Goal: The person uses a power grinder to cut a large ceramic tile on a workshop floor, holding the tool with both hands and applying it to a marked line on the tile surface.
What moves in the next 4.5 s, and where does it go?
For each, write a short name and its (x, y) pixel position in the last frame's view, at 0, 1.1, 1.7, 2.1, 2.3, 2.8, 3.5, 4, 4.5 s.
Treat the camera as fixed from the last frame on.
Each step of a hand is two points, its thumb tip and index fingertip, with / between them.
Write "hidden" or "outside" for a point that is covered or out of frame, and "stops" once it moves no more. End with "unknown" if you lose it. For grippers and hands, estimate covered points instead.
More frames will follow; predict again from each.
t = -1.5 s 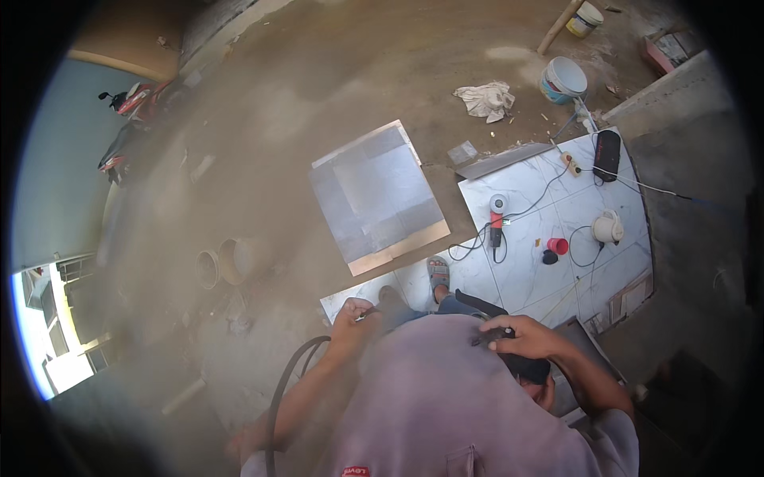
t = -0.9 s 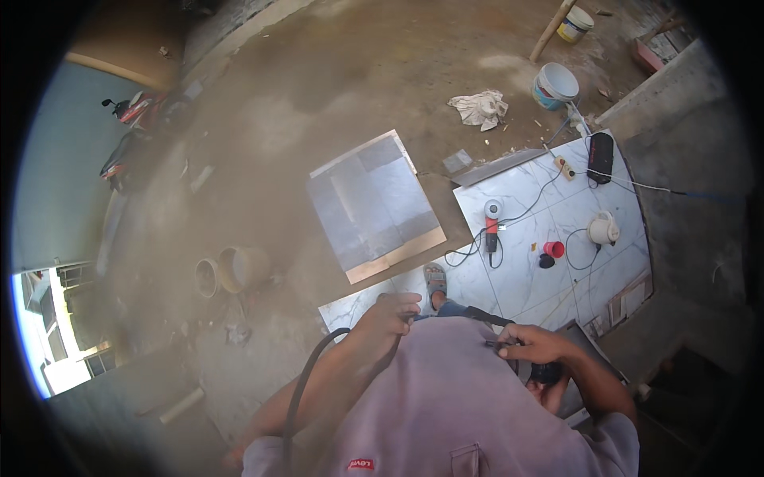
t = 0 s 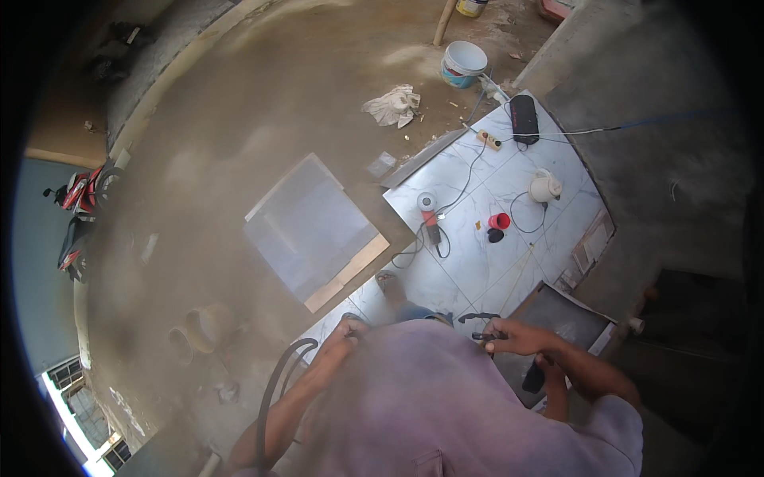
left hand: (360, 344)/(362, 328) (390, 345)/(391, 331) (387, 350)/(383, 333) (396, 350)/(382, 337) (391, 348)/(378, 333) (371, 356)/(358, 335) outside unknown
right hand: (487, 352)/(486, 346) (405, 340)/(403, 332) (401, 343)/(402, 329) (396, 349)/(396, 336) (384, 353)/(388, 331) (390, 367)/(390, 349) (354, 363)/(353, 341) (336, 363)/(333, 334) (332, 349)/(337, 328)

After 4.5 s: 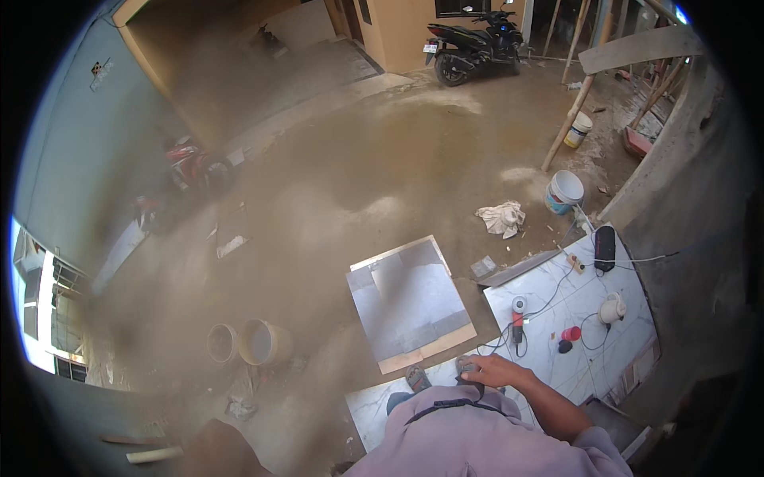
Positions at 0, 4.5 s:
right hand: (464, 377)/(465, 365) (464, 403)/(461, 400)

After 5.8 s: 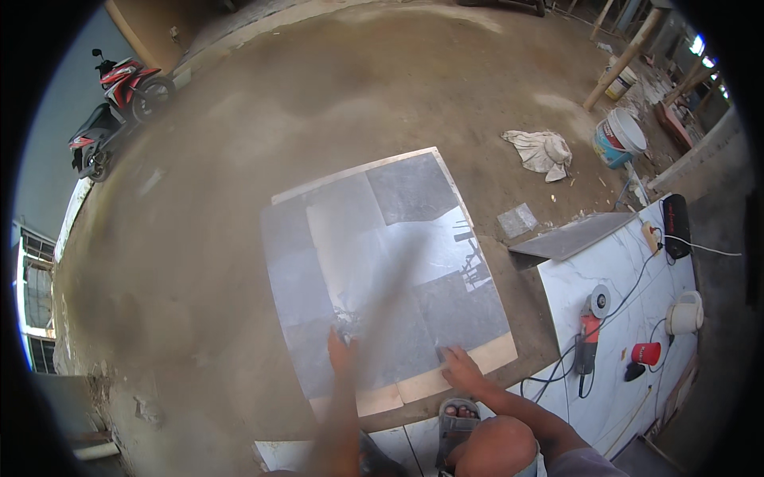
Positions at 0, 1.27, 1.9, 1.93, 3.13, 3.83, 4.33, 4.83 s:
left hand: (354, 339)/(331, 327) (344, 334)/(327, 312) stops
right hand: (443, 371)/(442, 351) (428, 375)/(430, 358) (429, 374)/(432, 356) (428, 374)/(432, 356) (436, 367)/(436, 364) stops

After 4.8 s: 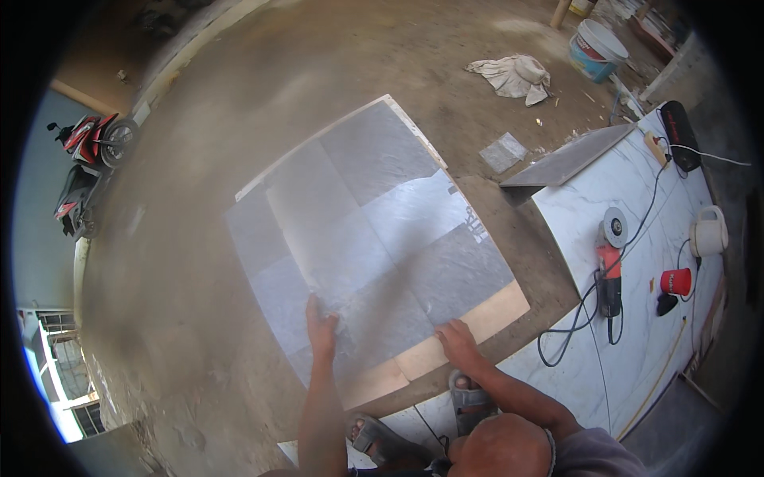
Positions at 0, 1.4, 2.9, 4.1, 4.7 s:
red and black angle grinder: (610, 262) (610, 262) (605, 260) (608, 262) (604, 247)
narrow grey tile strip: (341, 264) (343, 269) (282, 244) stops
right hand: (439, 334)/(438, 331) (441, 334)/(441, 327) (585, 287)/(599, 269) (602, 281)/(615, 274) (596, 288)/(616, 264)

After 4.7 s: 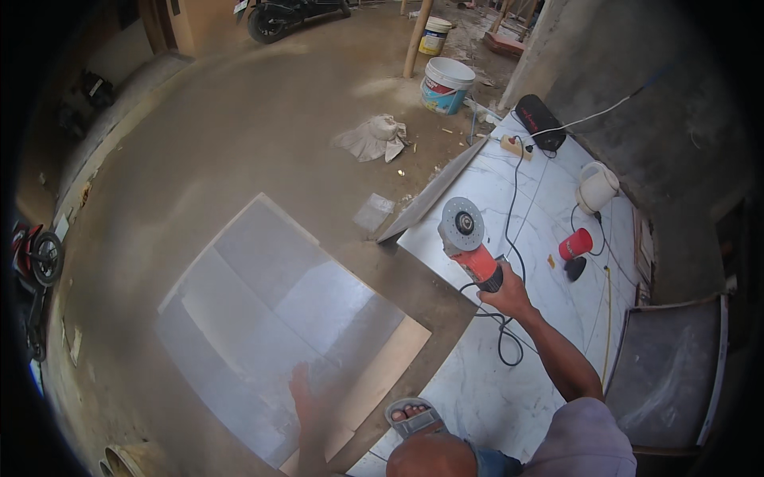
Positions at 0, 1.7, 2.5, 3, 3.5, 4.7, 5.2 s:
red and black angle grinder: (475, 259) (145, 405) (191, 397) (190, 423) (171, 397) (120, 455) (104, 448)
left hand: (336, 387)/(299, 362) (154, 421)/(155, 364) (215, 442)/(184, 359) (217, 466)/(189, 350) (195, 472)/(152, 365) (128, 470)/(115, 407) (103, 440)/(105, 414)
right hand: (480, 294)/(494, 267) (331, 371)/(316, 307) (289, 442)/(245, 368) (303, 468)/(262, 443) (275, 448)/(227, 386) (357, 336)/(372, 325) (497, 285)/(507, 273)

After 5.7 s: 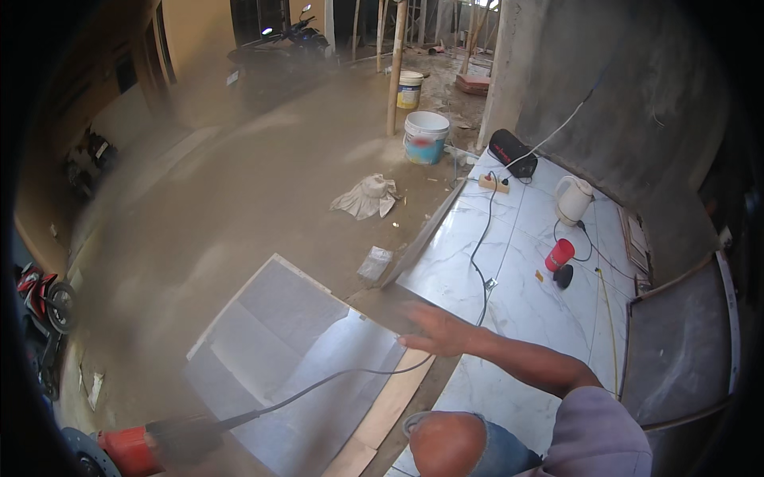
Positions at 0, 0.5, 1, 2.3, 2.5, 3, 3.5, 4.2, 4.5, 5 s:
red and black angle grinder: (137, 450) (161, 433) (172, 421) (217, 392) (202, 390) (214, 387) (339, 373) (362, 396) (351, 411) (353, 384)
left hand: (148, 440)/(150, 423) (179, 432)/(175, 407) (190, 450)/(187, 395) (235, 414)/(215, 359) (208, 394)/(204, 372) (220, 388)/(215, 377) (356, 368)/(336, 361) (384, 402)/(373, 387) (367, 417)/(357, 405) (325, 400)/(359, 379)
right hand: (403, 342)/(393, 310) (236, 422)/(207, 387) (243, 443)/(228, 435) (298, 418)/(277, 404) (392, 401)/(388, 381) (544, 328)/(543, 323) (484, 335)/(489, 330) (390, 422)/(368, 398) (374, 435)/(354, 419) (373, 412)/(358, 397)

